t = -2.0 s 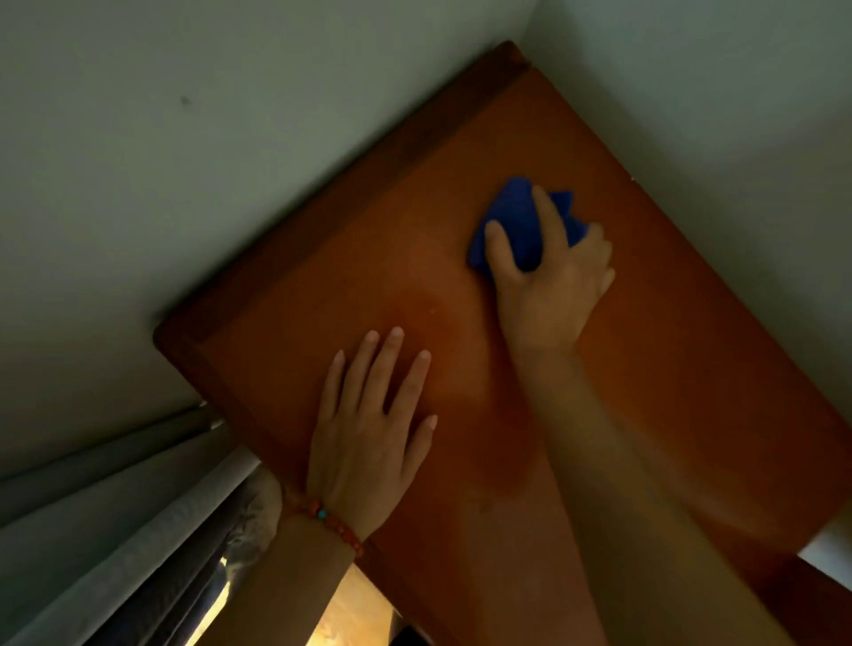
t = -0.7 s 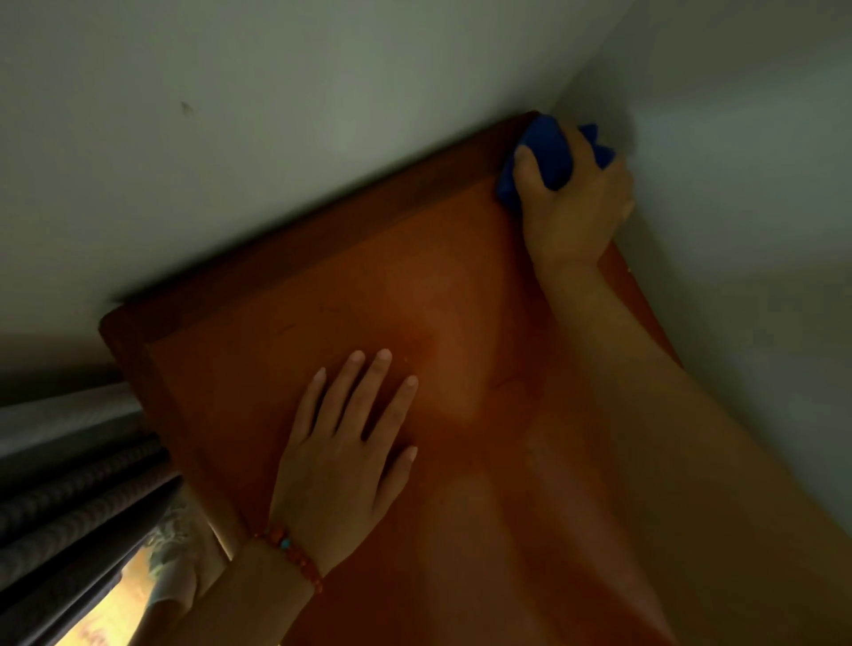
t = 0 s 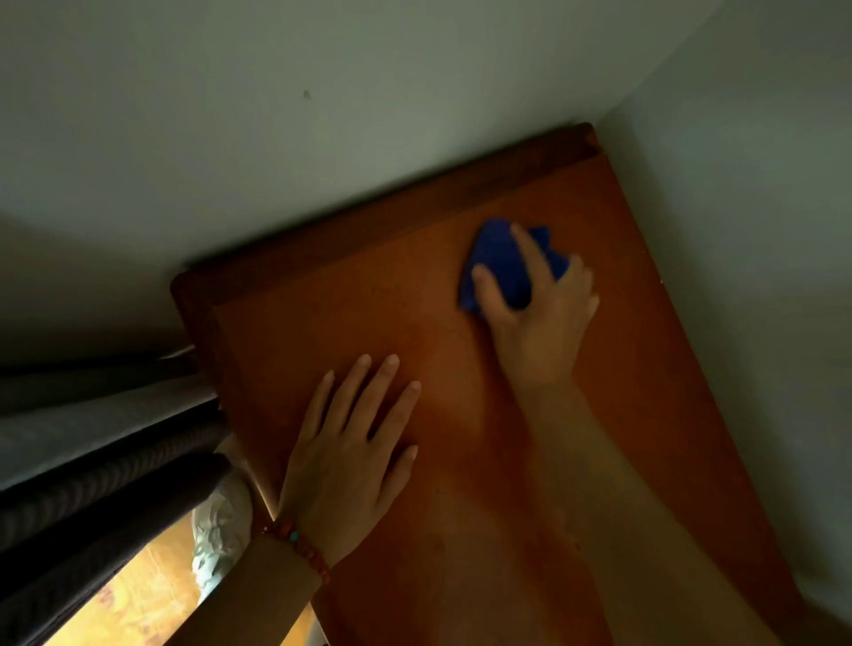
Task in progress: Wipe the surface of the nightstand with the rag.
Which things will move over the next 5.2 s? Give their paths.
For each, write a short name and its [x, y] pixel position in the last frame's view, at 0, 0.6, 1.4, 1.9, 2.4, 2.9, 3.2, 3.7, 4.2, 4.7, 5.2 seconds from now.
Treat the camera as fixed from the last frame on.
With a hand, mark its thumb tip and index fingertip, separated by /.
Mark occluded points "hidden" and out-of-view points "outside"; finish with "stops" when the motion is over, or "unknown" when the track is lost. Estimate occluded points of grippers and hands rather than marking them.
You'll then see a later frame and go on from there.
blue rag: [509, 264] [471, 287] [399, 266] [344, 283] [282, 307] [238, 326] [224, 286] [309, 391] [437, 587] hidden hidden
left hand: [413, 437]/[405, 387] [383, 451]/[380, 389] [346, 465]/[341, 403] [300, 489]/[280, 420] [236, 488]/[225, 422] [172, 479]/[159, 417] [186, 480]/[174, 420] [183, 497]/[179, 422] outside/[38, 538] unknown
right hand: [477, 268]/[515, 228] [434, 289]/[474, 248] [363, 271]/[401, 225] [305, 292]/[342, 241] [244, 321]/[282, 267] [194, 343]/[243, 289] [177, 297]/[227, 248] [267, 404]/[312, 339] [361, 618]/[447, 501] unknown

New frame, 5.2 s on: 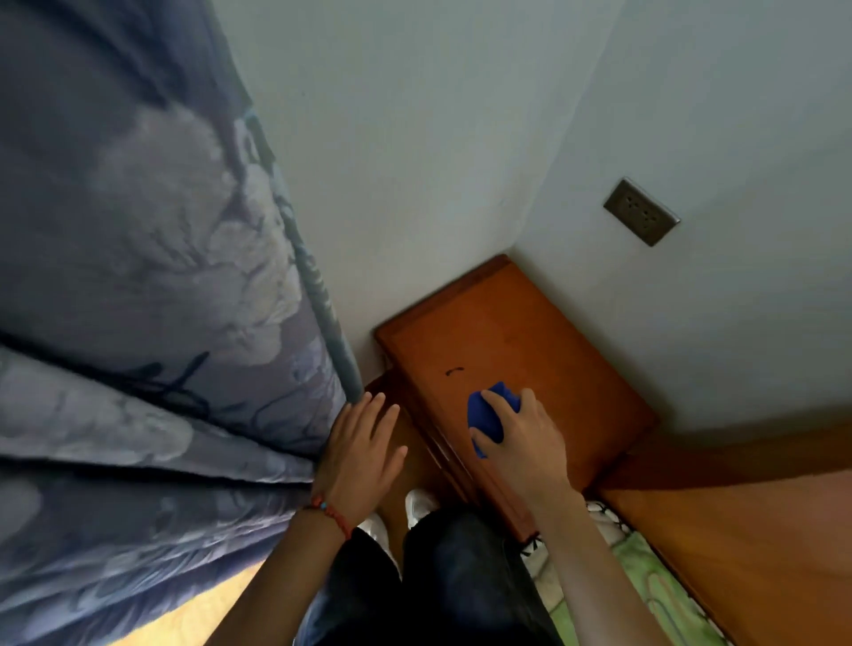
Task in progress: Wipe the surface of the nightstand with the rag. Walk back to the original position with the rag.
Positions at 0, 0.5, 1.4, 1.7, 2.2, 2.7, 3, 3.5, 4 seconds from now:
blue rag: [491, 414] [440, 453] outside outside outside outside hidden hidden hidden
left hand: [397, 454]/[389, 417] [365, 539]/[344, 510] outside outside outside unknown
right hand: [472, 427]/[485, 388] [429, 477]/[422, 430] outside outside outside outside unknown

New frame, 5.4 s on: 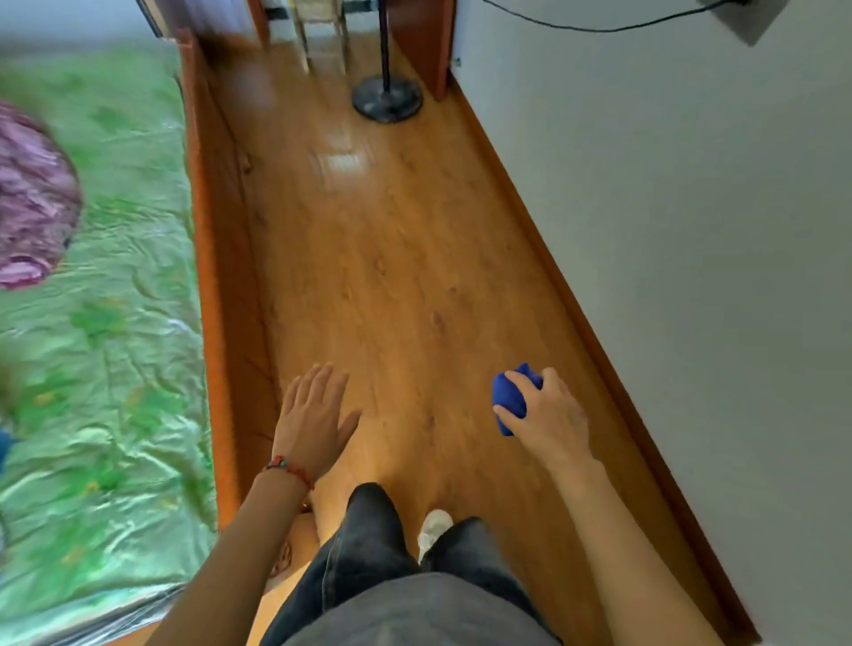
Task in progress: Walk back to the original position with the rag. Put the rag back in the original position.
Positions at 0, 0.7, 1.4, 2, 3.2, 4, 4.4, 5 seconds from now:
blue rag: [513, 396] [430, 190] [379, 39] outside outside outside outside outside
left hand: [352, 421]/[338, 383] [313, 230]/[298, 208] [287, 55]/[273, 44] outside outside outside outside outside
right hand: [496, 404]/[510, 370] [420, 196]/[428, 176] [372, 43]/[375, 29] outside outside outside outside outside

